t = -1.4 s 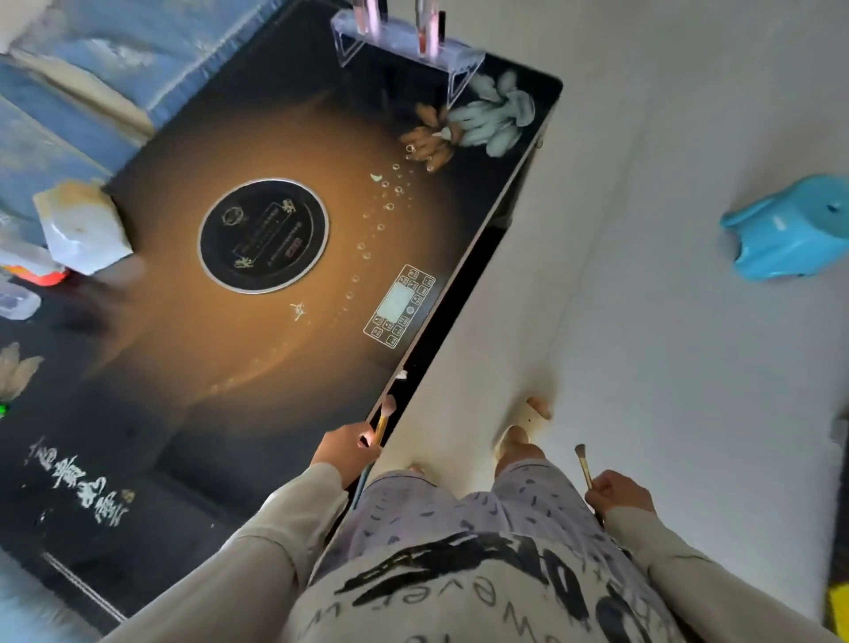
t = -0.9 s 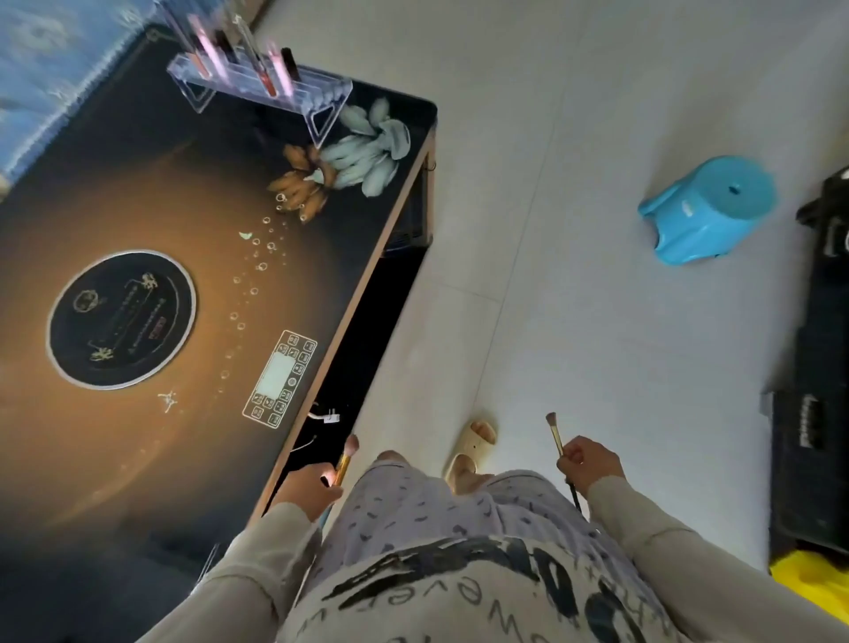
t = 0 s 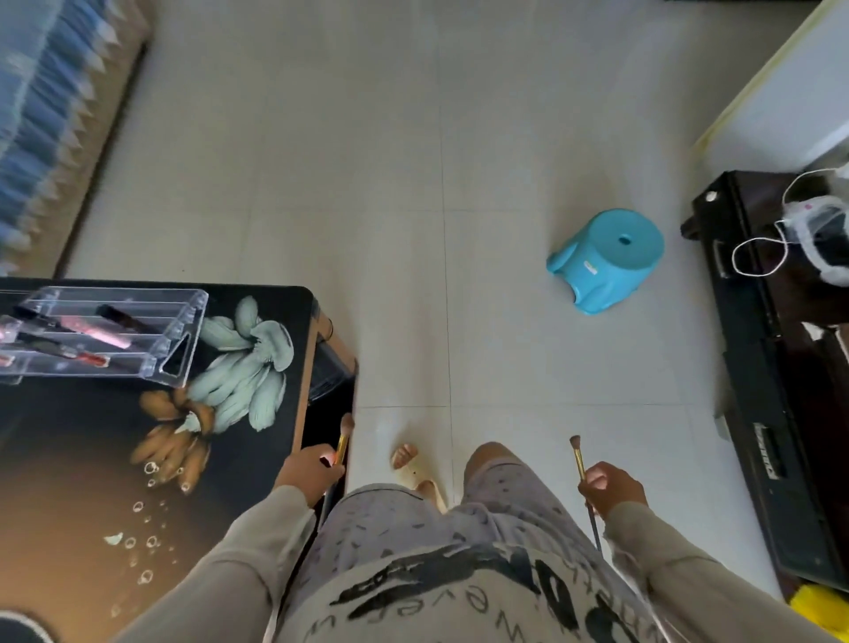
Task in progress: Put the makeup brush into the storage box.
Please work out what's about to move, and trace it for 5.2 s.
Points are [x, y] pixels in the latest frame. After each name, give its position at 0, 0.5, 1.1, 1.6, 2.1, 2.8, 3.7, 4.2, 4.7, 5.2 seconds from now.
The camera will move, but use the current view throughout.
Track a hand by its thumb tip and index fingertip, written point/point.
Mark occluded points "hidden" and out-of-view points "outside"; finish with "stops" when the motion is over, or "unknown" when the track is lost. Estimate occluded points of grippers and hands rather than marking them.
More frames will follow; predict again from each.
makeup brush with large pinkish bristles, gold ferrule and dark green handle: [334, 472] [349, 371] [354, 288] [285, 192] [237, 184] [203, 205] [215, 221] [171, 213] [195, 187] [192, 189]
slim makeup brush with small brown bristles, gold ferrule and dark handle: [586, 493] [558, 343] [514, 197] [428, 125] [307, 86] [178, 103] [59, 181] [6, 226] [63, 302] [83, 306]
left hand: [337, 465]/[331, 466] [350, 368]/[343, 373] [357, 283]/[353, 293] [281, 185]/[283, 192] [241, 190]/[236, 175] [207, 209]/[204, 196] [217, 219]/[210, 214] [169, 216]/[169, 212] [194, 191]/[192, 188] [190, 195]/[191, 194]
right hand: [584, 488]/[581, 487] [555, 343]/[552, 345] [506, 195]/[505, 194] [426, 128]/[425, 130] [304, 84]/[308, 91] [179, 106]/[176, 105] [60, 184]/[53, 181] [13, 233]/[13, 233] [65, 294]/[79, 309] [82, 299]/[97, 308]

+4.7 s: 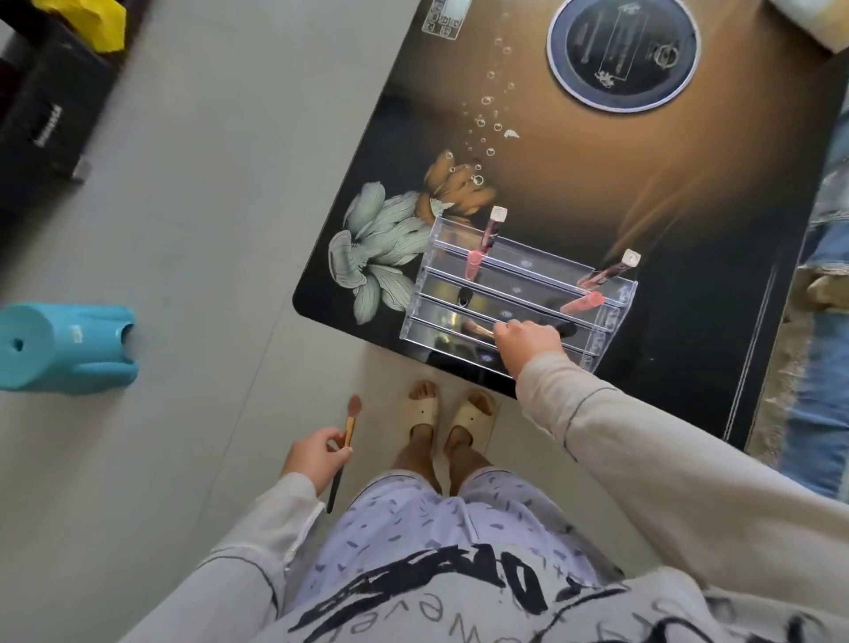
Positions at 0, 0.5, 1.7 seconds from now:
makeup brush with large pinkish bristles, gold ferrule and dark green handle: [342, 453] [349, 455] [505, 367]
left hand: [346, 449]/[346, 451] [354, 447]/[353, 450] [510, 363]/[510, 372]
right hand: [509, 343]/[502, 329] [500, 343]/[493, 338] [619, 516]/[611, 512]

